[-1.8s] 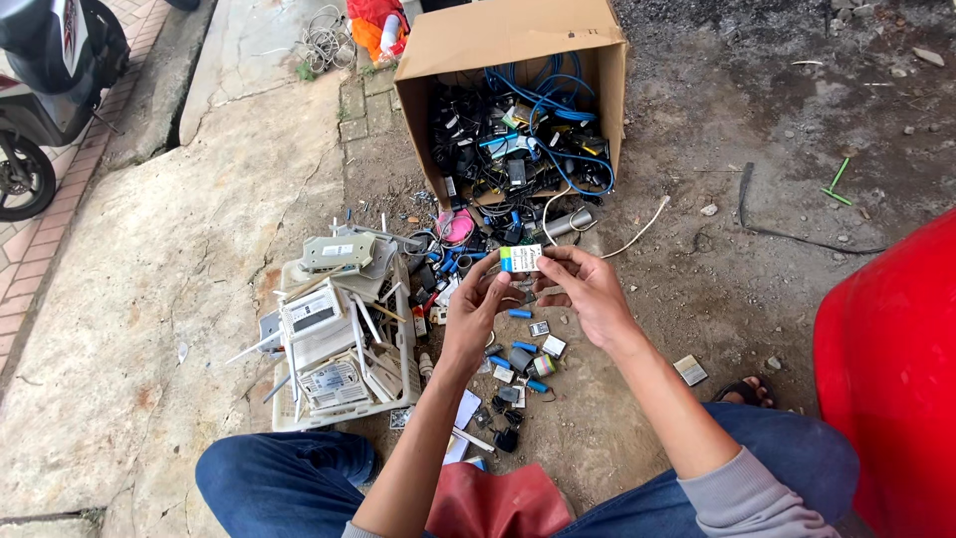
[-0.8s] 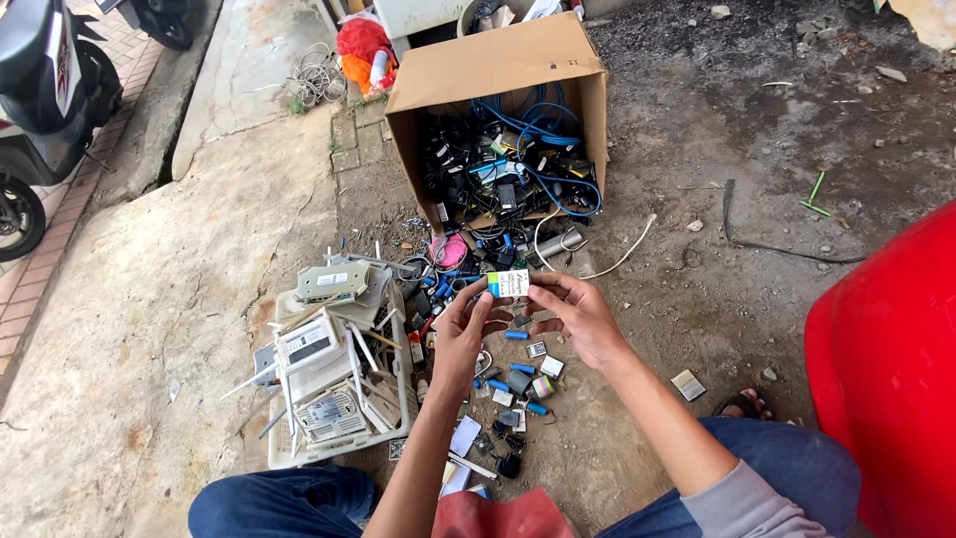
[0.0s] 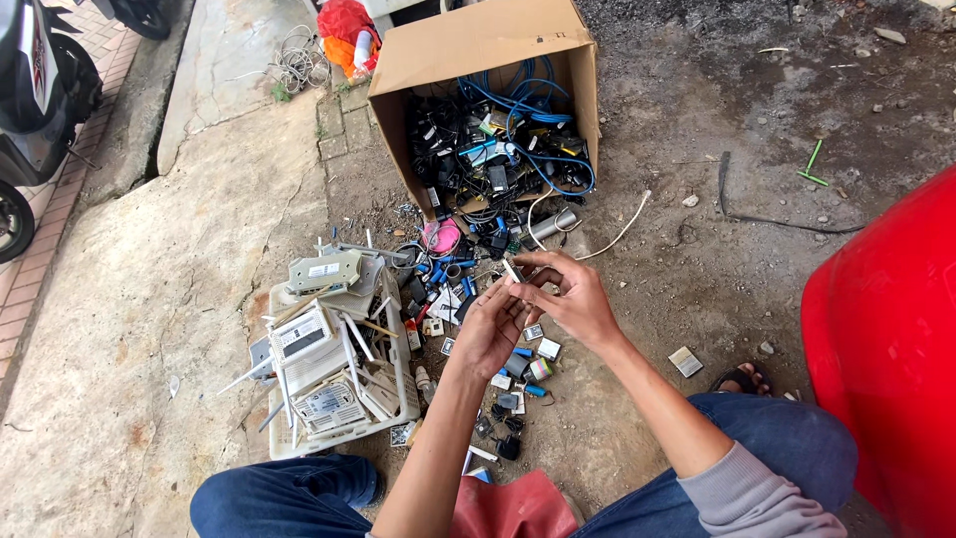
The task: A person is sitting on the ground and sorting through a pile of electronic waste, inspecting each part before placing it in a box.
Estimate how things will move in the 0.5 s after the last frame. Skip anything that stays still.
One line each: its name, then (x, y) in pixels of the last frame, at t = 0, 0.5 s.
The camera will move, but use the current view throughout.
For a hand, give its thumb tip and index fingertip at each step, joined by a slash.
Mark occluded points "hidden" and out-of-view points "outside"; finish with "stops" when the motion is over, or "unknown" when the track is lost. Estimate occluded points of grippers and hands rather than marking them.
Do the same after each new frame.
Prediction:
left hand: (513, 285)/(521, 276) (480, 280)/(493, 268)

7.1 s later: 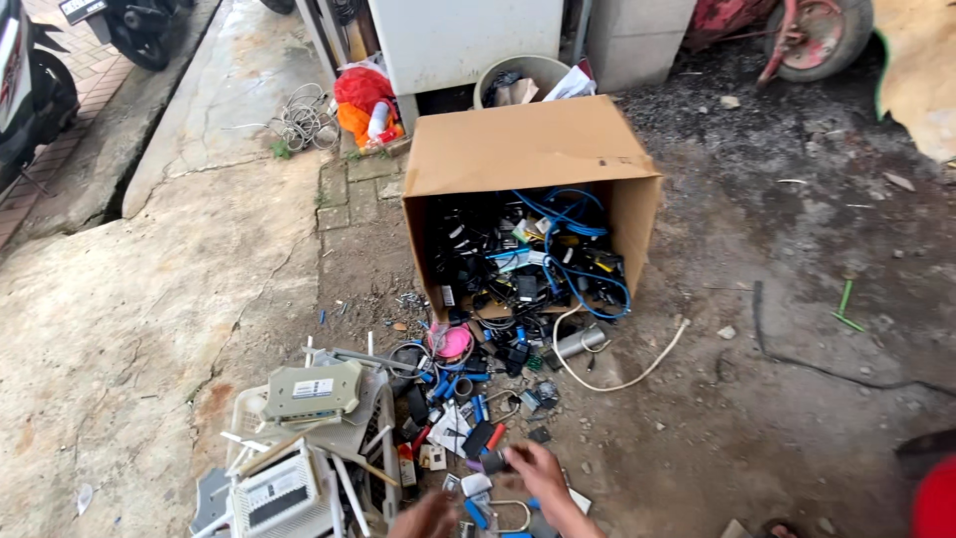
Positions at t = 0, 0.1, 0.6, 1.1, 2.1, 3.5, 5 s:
dark gray phone battery: (496, 459) (509, 428) (612, 404) (601, 423) (605, 438) (561, 451) (525, 280)
left hand: (460, 508)/(459, 499) (482, 462)/(481, 455) (589, 415)/(591, 387) (578, 443)/(574, 428) (586, 445)/(599, 413) (559, 480)/(533, 490) unknown
right hand: (509, 452)/(508, 448) (525, 422)/(524, 419) (635, 407)/(628, 392) (626, 449)/(620, 407) (631, 460)/(628, 441) (589, 470)/(574, 449) (538, 281)/(536, 281)

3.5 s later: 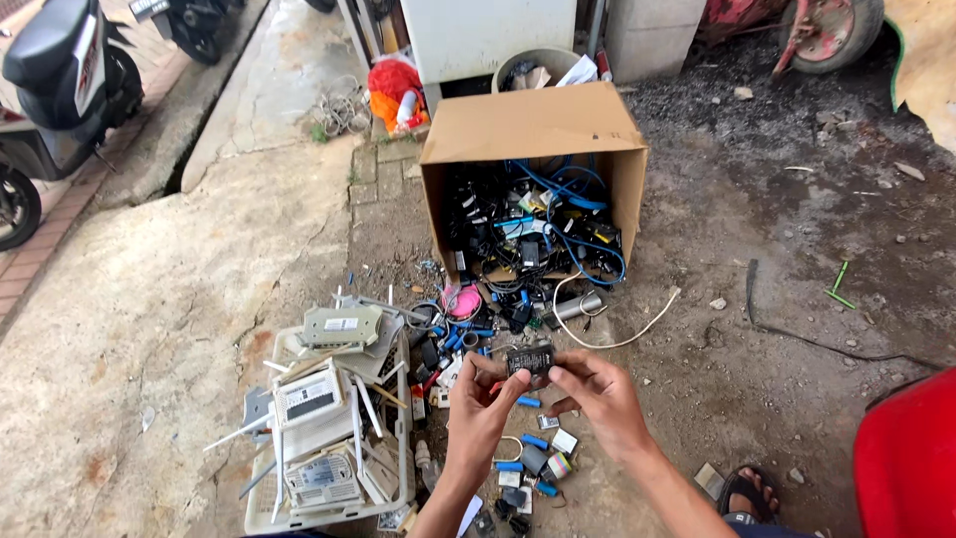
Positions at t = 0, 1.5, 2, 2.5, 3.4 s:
dark gray phone battery: (530, 359) (530, 255) hidden hidden hidden
right hand: (552, 376)/(543, 364) (541, 256)/(540, 256) (558, 421)/(554, 419) (537, 442)/(530, 439) (505, 390)/(499, 389)

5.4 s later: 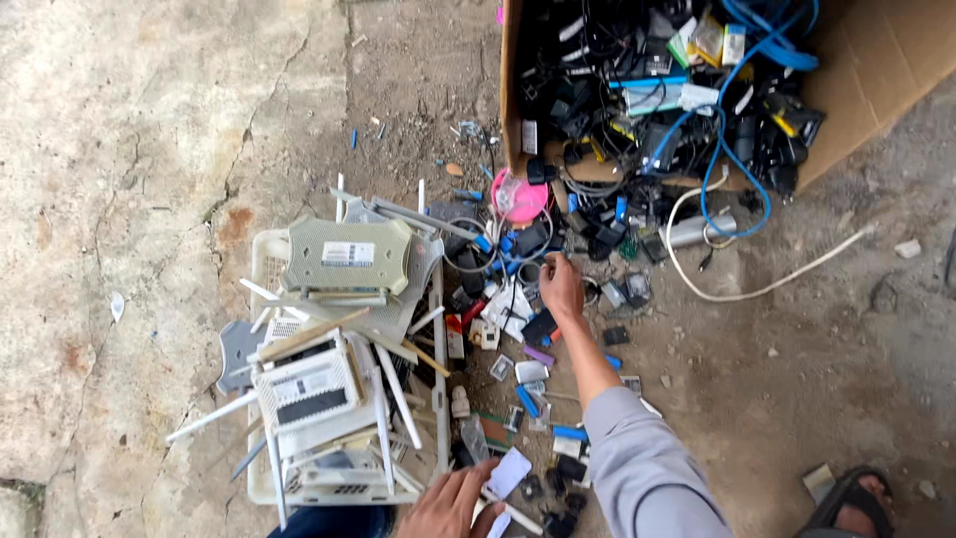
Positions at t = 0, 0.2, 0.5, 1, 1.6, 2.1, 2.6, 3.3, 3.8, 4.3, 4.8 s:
black phone battery with white label: hidden hidden (541, 218) (560, 241) (707, 478) (765, 490) (795, 471) (850, 488) (852, 503) (868, 511) (885, 516)
right hand: (543, 265)/(545, 257) (548, 250)/(536, 220) (535, 246)/(532, 226) (553, 253)/(553, 257) (764, 522)/(714, 458) outside/(803, 505) outside/(862, 510) outside/(937, 533) outside outside outside

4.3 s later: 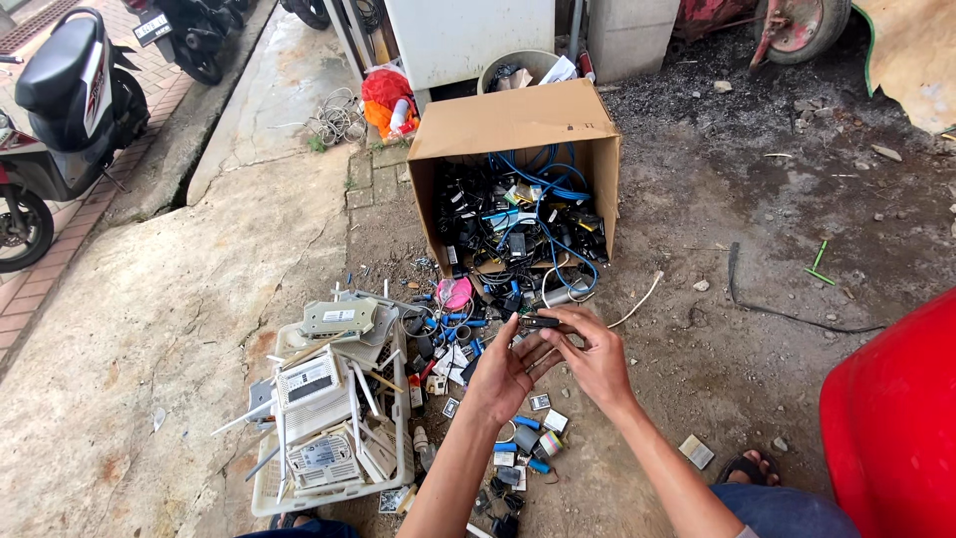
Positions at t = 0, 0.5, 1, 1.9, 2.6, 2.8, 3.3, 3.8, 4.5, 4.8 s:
black phone battery with white label: (538, 321) (526, 308) (521, 322) (504, 333) (499, 295) (507, 265) (527, 216) hidden hidden hidden
left hand: (516, 317)/(533, 316) (522, 324)/(504, 290) (492, 325)/(500, 306) (491, 336)/(484, 309) (462, 319)/(455, 308) (460, 327)/(458, 324) (467, 377)/(465, 381) (441, 383)/(441, 381) (407, 394)/(411, 397) (412, 393)/(415, 394)
right hand: (543, 330)/(540, 311) (553, 321)/(552, 292) (548, 330)/(542, 312) (525, 345)/(521, 323) (514, 300)/(515, 296) (521, 271)/(521, 265) (530, 211)/(528, 209) (517, 321)/(508, 322) (468, 430)/(445, 419) (480, 430)/(451, 414)

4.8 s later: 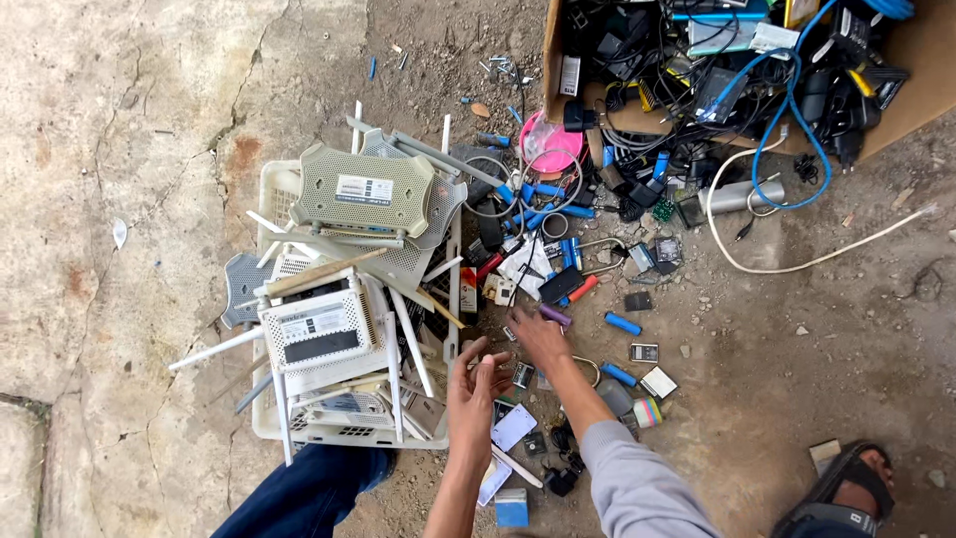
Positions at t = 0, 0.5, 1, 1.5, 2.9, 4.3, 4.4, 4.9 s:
small silver phone battery: (511, 330) (514, 332) (672, 348) outside outside hidden hidden hidden
left hand: (488, 357)/(485, 340) (491, 352)/(488, 333) (634, 325)/(632, 292) (897, 508)/(866, 442) outside unknown
right hand: (539, 339)/(506, 311) (510, 337)/(522, 339) (646, 352)/(640, 328) outside/(920, 489) outside unknown

